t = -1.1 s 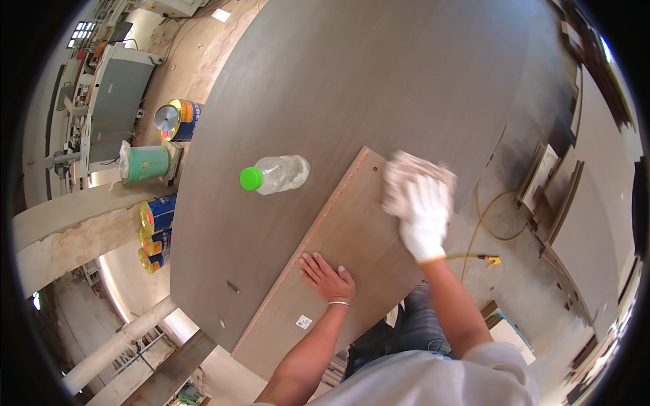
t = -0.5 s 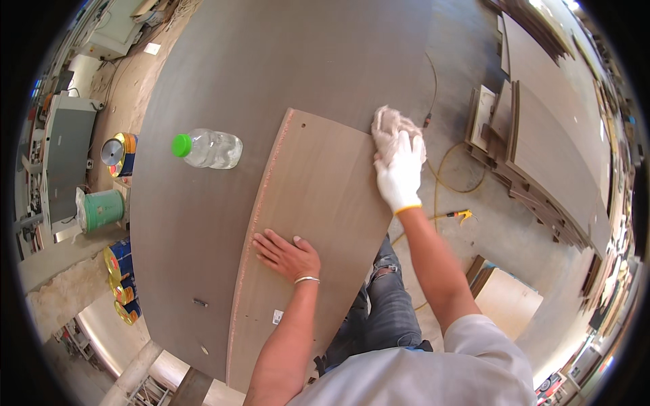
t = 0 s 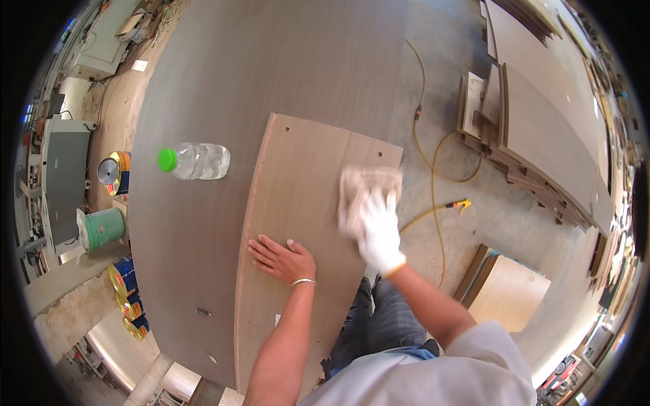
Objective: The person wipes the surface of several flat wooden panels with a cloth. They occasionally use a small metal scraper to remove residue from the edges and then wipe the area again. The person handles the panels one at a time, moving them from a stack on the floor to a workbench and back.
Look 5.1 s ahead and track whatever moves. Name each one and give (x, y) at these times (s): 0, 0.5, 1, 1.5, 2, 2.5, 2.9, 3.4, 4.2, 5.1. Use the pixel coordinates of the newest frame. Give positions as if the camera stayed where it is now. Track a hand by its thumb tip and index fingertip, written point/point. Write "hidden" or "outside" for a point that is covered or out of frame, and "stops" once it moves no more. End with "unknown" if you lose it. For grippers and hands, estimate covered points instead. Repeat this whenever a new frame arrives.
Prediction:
pinkish-beige cloth: (368, 197) (389, 176) (305, 179) (305, 179) (305, 179) (305, 179) (305, 179) (276, 144) (368, 87) (275, 152)
clear plastic bottle with green cap: (197, 161) (197, 161) (197, 161) (197, 161) (197, 161) (197, 161) (197, 161) (197, 161) (197, 161) (191, 204)
right hand: (366, 225)/(361, 204) (382, 206)/(393, 177) (386, 176)/(386, 158) (396, 158)/(390, 158) (397, 166)/(394, 154) (402, 171)/(403, 155) (334, 208)/(318, 181) (271, 175)/(252, 152) (400, 64)/(374, 57) (278, 137)/(266, 142)

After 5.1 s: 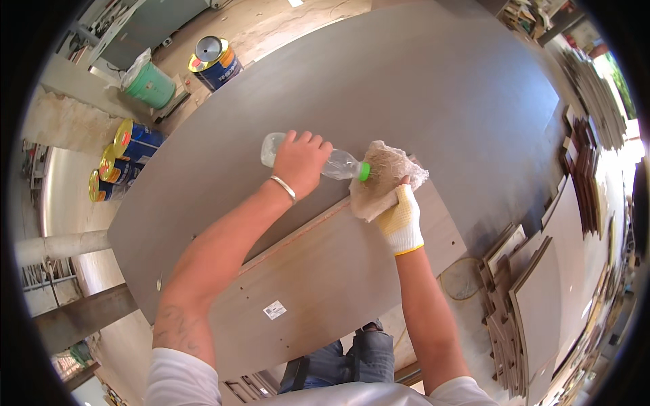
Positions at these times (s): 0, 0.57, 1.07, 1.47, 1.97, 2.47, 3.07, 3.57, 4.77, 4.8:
pinkish-beige cloth: (386, 179) (435, 170) (387, 174) (366, 189) (404, 164) (319, 217) (313, 220) (233, 266) (158, 327) (165, 334)
clear plastic bottle with green cap: (313, 159) (245, 169) stops
left hand: (309, 163)/(321, 155) (261, 181)/(242, 163) (297, 288)/(279, 267) (296, 289)/(275, 269) unknown
right hand: (407, 175)/(387, 166) (415, 189)/(413, 180) (367, 192)/(366, 179) (370, 198)/(366, 181) (386, 177)/(390, 161) (309, 240)/(304, 224) (318, 254)/(300, 222) (246, 292)/(219, 276) (178, 346)/(171, 343) (184, 354)/(177, 352)

